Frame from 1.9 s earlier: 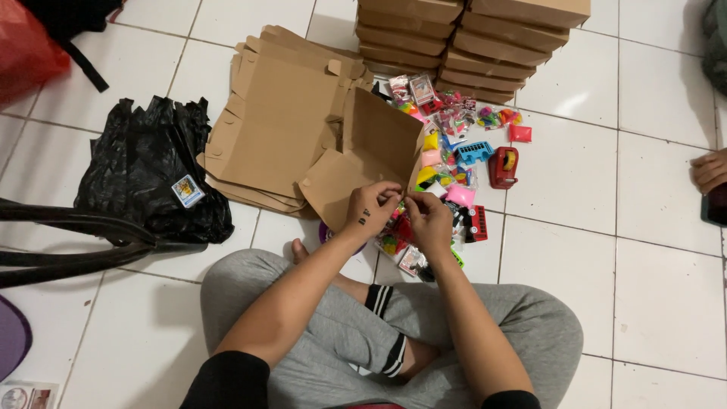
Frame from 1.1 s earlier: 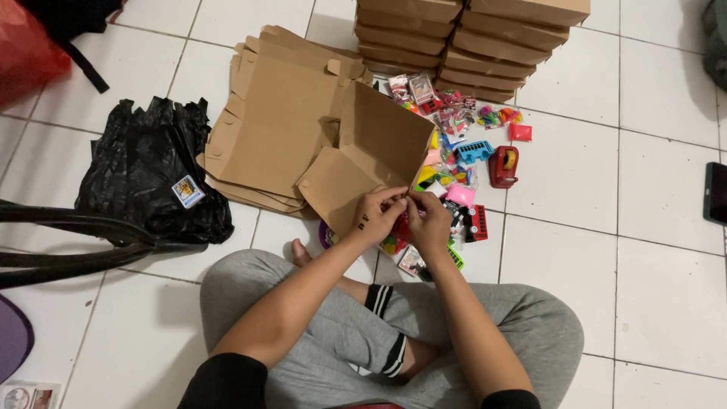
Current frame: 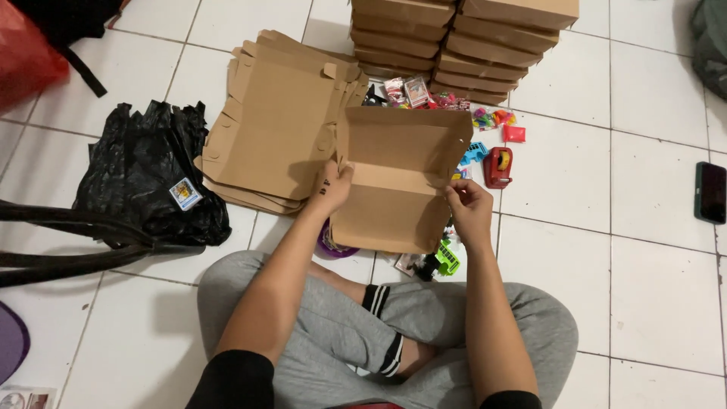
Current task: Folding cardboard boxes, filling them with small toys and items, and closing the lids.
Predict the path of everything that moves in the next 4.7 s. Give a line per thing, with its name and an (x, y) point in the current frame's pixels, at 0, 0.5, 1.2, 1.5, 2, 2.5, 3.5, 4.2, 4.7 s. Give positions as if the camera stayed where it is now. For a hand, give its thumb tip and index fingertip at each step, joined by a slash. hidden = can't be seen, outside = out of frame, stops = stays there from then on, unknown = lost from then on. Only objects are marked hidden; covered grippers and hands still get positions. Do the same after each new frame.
brown cardboard box with hinged lid: (395, 180) (406, 188) (405, 193) (400, 191) (410, 196) (410, 202) stops
left hand: (354, 166)/(344, 170) (357, 163)/(357, 181) (352, 170)/(351, 163) (350, 172)/(351, 165) (357, 175)/(358, 170) (363, 175)/(362, 177) (365, 177)/(368, 175) (367, 181)/(372, 176) (366, 183)/(372, 182)
right hand: (445, 192)/(446, 187) (453, 195)/(454, 195) (449, 194)/(455, 190) (424, 195)/(442, 180) (374, 169)/(375, 163) (378, 184)/(379, 180) (378, 181)/(382, 175) (381, 182)/(379, 179) (377, 184)/(379, 182)

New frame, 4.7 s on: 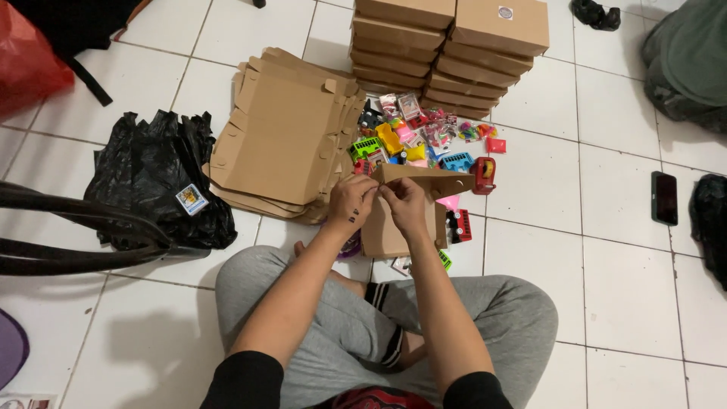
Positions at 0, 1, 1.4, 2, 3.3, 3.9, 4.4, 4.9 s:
brown cardboard box with hinged lid: (413, 207) (400, 217) (401, 207) (396, 197) stops
left hand: (375, 187)/(380, 186) (355, 178)/(357, 161) (366, 167)/(363, 150) (436, 196)/(433, 192) (427, 200)/(429, 194) stops
right hand: (382, 189)/(384, 187) (444, 200)/(469, 184) (464, 197)/(463, 189) (438, 204)/(437, 197) (440, 204)/(443, 199) (440, 203)/(441, 199) (437, 205)/(436, 199) (433, 208)/(439, 197)

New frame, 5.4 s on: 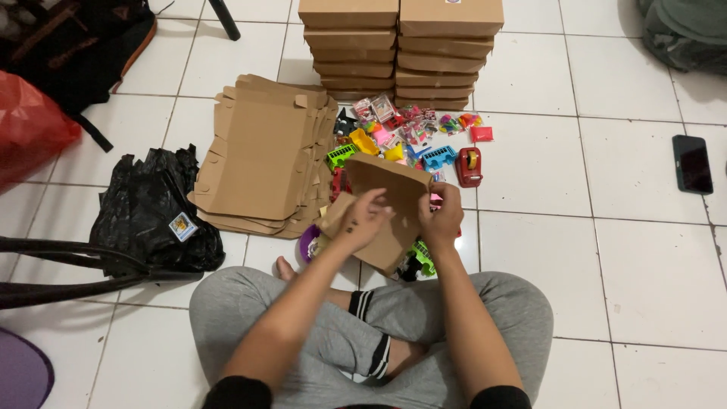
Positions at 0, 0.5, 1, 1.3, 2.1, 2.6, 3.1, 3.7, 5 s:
brown cardboard box with hinged lid: (379, 212) (379, 229) (374, 234) (375, 229) (388, 191) (373, 184) (356, 199) (347, 183) (367, 196)
left hand: (387, 209)/(382, 189) (321, 203)/(306, 188) (324, 198)/(328, 207) (325, 200)/(329, 205) (322, 180)/(287, 171) (328, 187)/(324, 188) (319, 182)/(309, 191) (331, 185)/(319, 186) (335, 193)/(304, 162)
right hand: (428, 193)/(431, 189) (430, 192)/(430, 187) (426, 195)/(427, 196) (426, 194)/(424, 199) (470, 193)/(464, 184) (448, 201)/(442, 188) (407, 210)/(412, 193) (368, 217)/(389, 178) (407, 198)/(406, 192)

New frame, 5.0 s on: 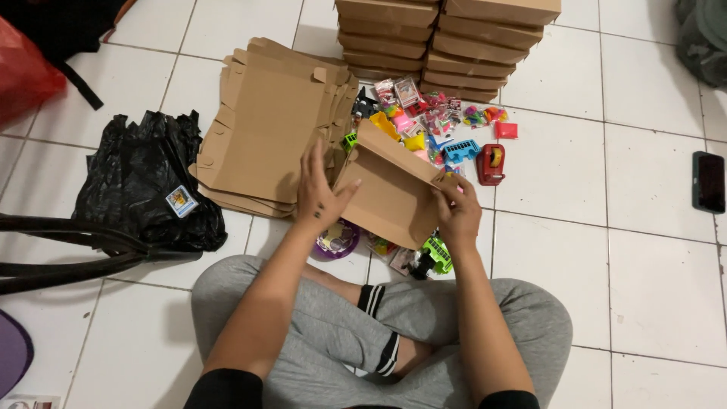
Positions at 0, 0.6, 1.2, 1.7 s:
brown cardboard box with hinged lid: (392, 185) (388, 174) (381, 174) (396, 170)
left hand: (360, 179)/(328, 142) (332, 166)/(338, 163) (331, 159)/(328, 164) (316, 165)/(306, 160)
right hand: (432, 192)/(433, 185) (427, 187)/(438, 170) (422, 195)/(431, 171) (422, 194)/(449, 169)

